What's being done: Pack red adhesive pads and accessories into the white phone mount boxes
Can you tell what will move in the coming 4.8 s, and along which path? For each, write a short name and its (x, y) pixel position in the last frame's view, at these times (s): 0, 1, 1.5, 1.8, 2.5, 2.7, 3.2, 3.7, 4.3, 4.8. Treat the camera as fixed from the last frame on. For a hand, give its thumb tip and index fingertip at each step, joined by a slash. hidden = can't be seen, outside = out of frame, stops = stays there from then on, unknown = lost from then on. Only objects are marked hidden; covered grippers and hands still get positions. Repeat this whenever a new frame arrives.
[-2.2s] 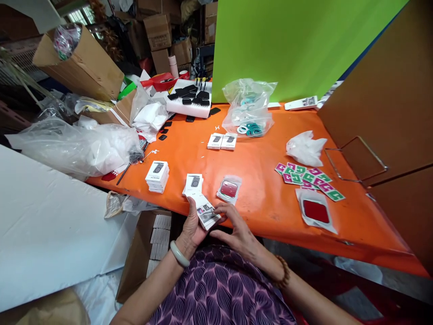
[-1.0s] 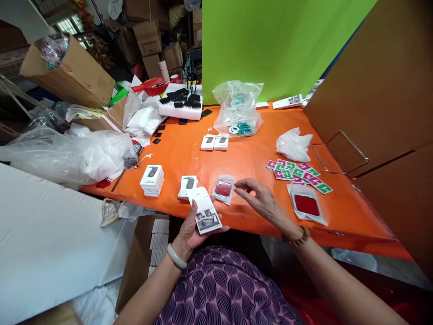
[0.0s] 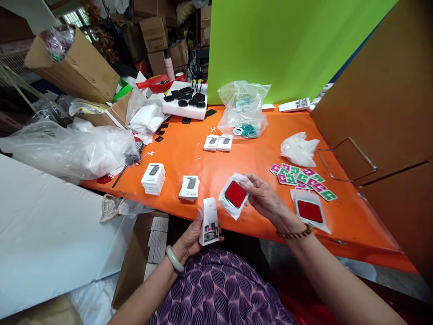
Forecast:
white phone mount box: (210, 223) (219, 250) (217, 247) (220, 247) (219, 250) (220, 253) (217, 250) (217, 250) (216, 259) (196, 187)
red adhesive pad in sleeve: (235, 195) (223, 222) (215, 232) hidden hidden hidden hidden hidden hidden hidden
left hand: (200, 210)/(218, 217) (224, 254)/(231, 245) (222, 254)/(228, 242) (221, 242)/(220, 233) (215, 233)/(215, 236) (217, 238)/(215, 246) (215, 232)/(211, 224) (214, 233)/(213, 233) (217, 257)/(216, 247) (193, 177)/(195, 173)
right hand: (239, 183)/(242, 182) (225, 209)/(220, 210) (222, 235)/(214, 227) (222, 236)/(218, 241) (224, 240)/(222, 235) (223, 241)/(225, 249) (220, 232)/(221, 226) (220, 233)/(219, 234) (221, 252)/(214, 246) (233, 182)/(230, 179)

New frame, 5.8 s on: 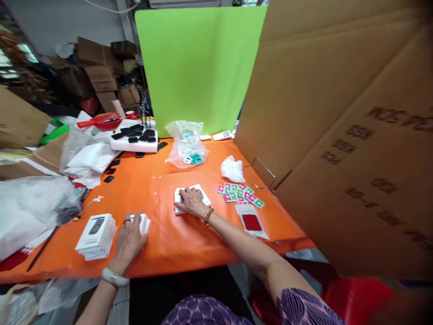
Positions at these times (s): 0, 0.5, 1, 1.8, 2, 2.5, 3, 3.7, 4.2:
white phone mount box: (181, 200) (186, 209) (189, 207) (173, 260) (180, 267) (190, 270) (192, 280) (191, 286) (192, 304)
white phone mount box: (200, 195) (205, 204) (206, 205) stops
red adhesive pad in sleeve: (251, 221) (251, 221) (251, 221) (251, 221) (251, 221) (242, 227) (213, 237) hidden hidden
left hand: (142, 231)/(140, 213) (163, 224)/(156, 208) (193, 214)/(181, 197) (161, 248)/(184, 249) (169, 260)/(191, 257) (177, 252)/(201, 264) (179, 261)/(205, 273) (177, 271)/(204, 269) (188, 294)/(188, 282)
right hand: (175, 204)/(180, 194) (242, 222)/(248, 210) (206, 207)/(205, 198) (223, 209)/(219, 200) (240, 217)/(237, 209) (237, 211)/(243, 213) (217, 223)/(221, 214) (185, 270)/(185, 264) (192, 285)/(191, 271)

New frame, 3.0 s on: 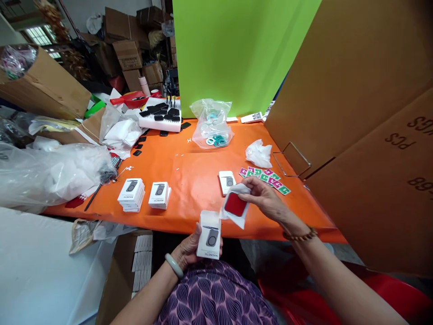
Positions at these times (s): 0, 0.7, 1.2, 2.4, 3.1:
white phone mount box: (210, 237) (209, 240) (210, 254) (205, 266) (203, 263)
left hand: (199, 222)/(221, 236) (198, 228)/(221, 232) (206, 246)/(205, 240) (201, 246)/(202, 245) (193, 248)/(195, 244)
right hand: (239, 194)/(243, 188) (205, 228)/(204, 224) (209, 240)/(209, 231) (206, 250)/(206, 250) (204, 247)/(202, 243)

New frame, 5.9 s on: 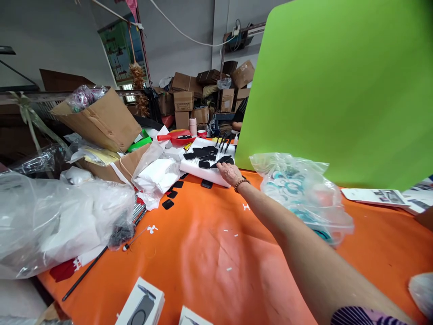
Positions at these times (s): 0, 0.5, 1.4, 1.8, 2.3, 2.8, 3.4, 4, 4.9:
black folding phone mount: (225, 161) (233, 240) hidden hidden hidden hidden hidden outside outside
right hand: (223, 168)/(219, 167) (253, 229)/(246, 227) unknown

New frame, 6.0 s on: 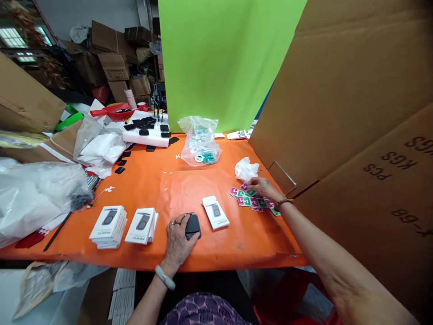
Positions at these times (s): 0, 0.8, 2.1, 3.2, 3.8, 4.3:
pink and green wipe packet: (248, 190) (193, 221) (239, 218) stops
translucent white sleeve: hidden hidden (244, 170) (244, 167) (197, 237) (202, 264)
left hand: (195, 234)/(191, 216) (181, 225)/(181, 213) (195, 231)/(191, 215) (193, 229)/(189, 214) (197, 229)/(197, 234) (183, 246)/(186, 259)
right hand: (248, 187)/(251, 187) (192, 216)/(193, 217) (246, 174)/(245, 175) (246, 161)/(244, 166) (206, 231)/(204, 224) (206, 245)/(210, 260)

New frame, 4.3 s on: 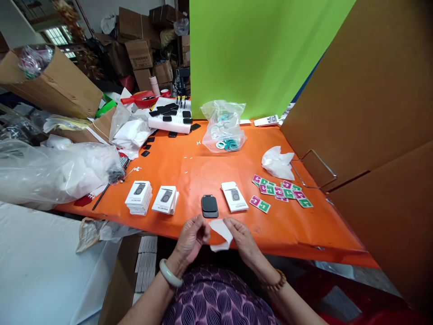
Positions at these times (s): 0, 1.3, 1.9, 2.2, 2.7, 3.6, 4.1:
black folding phone mount: (210, 206) (209, 207) (214, 204) (216, 216) (224, 225) (214, 230) (210, 211)
translucent white sleeve: (221, 235) (203, 235) (198, 235) (206, 236) (221, 242) (214, 232) (210, 212)
left hand: (204, 217)/(206, 229) (201, 228)/(201, 233) (199, 226)/(199, 231) (207, 231)/(207, 234) (222, 235)/(218, 240) (217, 225)/(218, 223) (213, 208)/(209, 205)
right hand: (225, 220)/(227, 234) (213, 211)/(210, 199) (220, 202)/(220, 196) (218, 209)/(213, 207) (213, 218)/(214, 214) (216, 211)/(214, 216) (262, 203)/(266, 207)

